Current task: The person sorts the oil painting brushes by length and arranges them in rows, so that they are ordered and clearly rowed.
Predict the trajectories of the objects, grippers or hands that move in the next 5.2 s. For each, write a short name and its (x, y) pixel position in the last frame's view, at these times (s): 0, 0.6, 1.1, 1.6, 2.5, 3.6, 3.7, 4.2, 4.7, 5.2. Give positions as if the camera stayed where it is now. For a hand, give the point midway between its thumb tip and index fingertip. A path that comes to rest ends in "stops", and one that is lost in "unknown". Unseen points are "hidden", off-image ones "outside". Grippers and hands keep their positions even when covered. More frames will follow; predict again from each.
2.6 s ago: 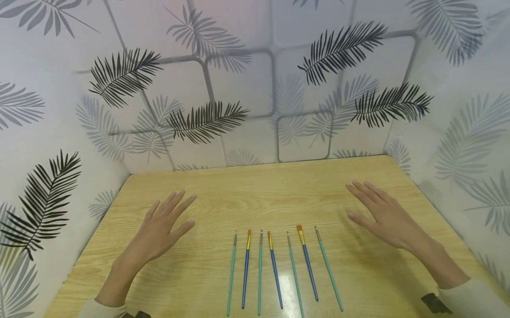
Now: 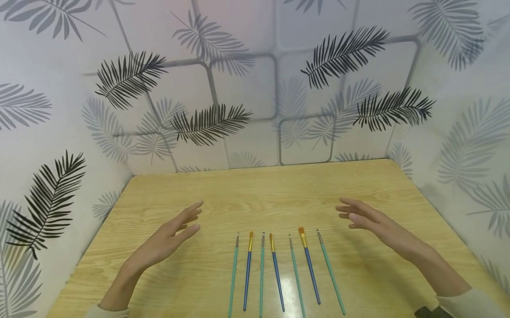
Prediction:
left hand: (205, 209) (209, 212) (213, 216) (218, 219) (226, 228) (238, 236) (239, 237) (241, 238) (244, 240) (246, 245)
right hand: (341, 203) (340, 204) (337, 208) (335, 212) (327, 223) (317, 230) (317, 230) (314, 234) (312, 237) (309, 238)

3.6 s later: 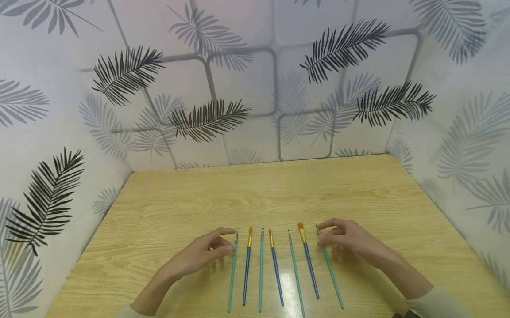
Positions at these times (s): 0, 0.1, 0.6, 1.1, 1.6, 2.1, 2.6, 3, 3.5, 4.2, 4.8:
left hand: (237, 232) (238, 233) (240, 234) (243, 236) (246, 241) (246, 243) (248, 245) (249, 245) (251, 246) stops
right hand: (316, 226) (316, 226) (313, 230) (311, 233) (308, 234) (304, 237) (304, 239) (304, 241) (303, 243) (303, 246) (308, 251)

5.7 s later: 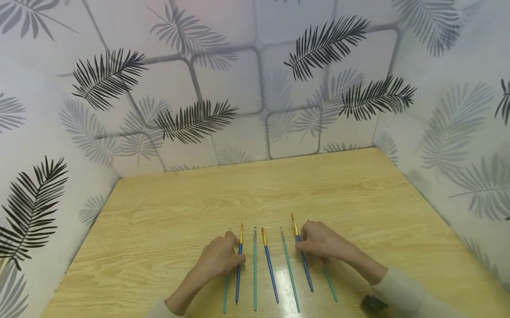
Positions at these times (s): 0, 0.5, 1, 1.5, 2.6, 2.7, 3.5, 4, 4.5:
blue paintbrush with medium tip: (239, 262) (238, 256) (236, 251) (236, 248) (233, 239) (233, 237) (235, 229) (236, 224) (238, 219)
blue paintbrush with wide tip: (302, 253) (303, 248) (302, 241) (301, 238) (296, 230) (296, 228) (291, 221) (289, 218) (286, 212)
left hand: (242, 243) (242, 238) (240, 232) (240, 230) (237, 223) (237, 222) (238, 214) (239, 210) (240, 205)
right hand: (299, 242) (298, 236) (298, 232) (297, 228) (292, 220) (291, 218) (288, 212) (286, 209) (282, 204)

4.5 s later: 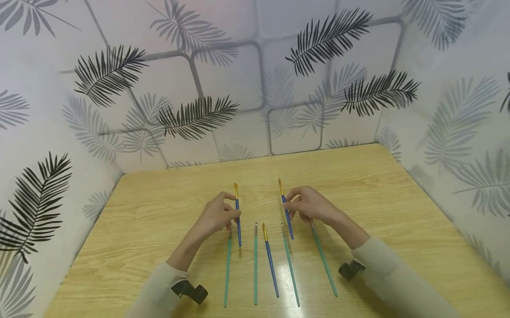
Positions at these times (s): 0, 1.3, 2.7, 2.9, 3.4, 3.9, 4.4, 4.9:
blue paintbrush with medium tip: (238, 215) (237, 208) (236, 201) (237, 200) (235, 196) (238, 193) stops
blue paintbrush with wide tip: (286, 208) (275, 202) (269, 197) (266, 197) (263, 197) stops
right hand: (283, 200) (273, 195) (269, 191) (266, 191) (263, 191) stops

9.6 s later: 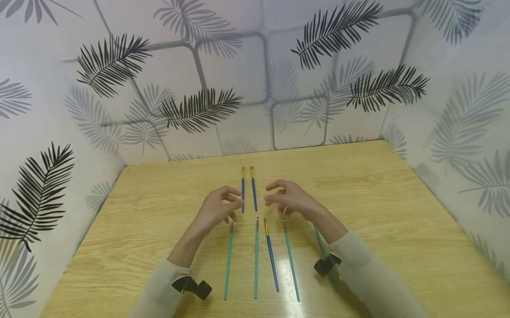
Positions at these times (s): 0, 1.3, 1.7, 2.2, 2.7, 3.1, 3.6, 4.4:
left hand: (246, 195) (250, 205) (252, 212) (252, 217) (254, 225) (256, 231) (256, 235) (258, 239)
right hand: (266, 190) (271, 199) (273, 202) (274, 207) (273, 212) (272, 218) (270, 227) (271, 235)

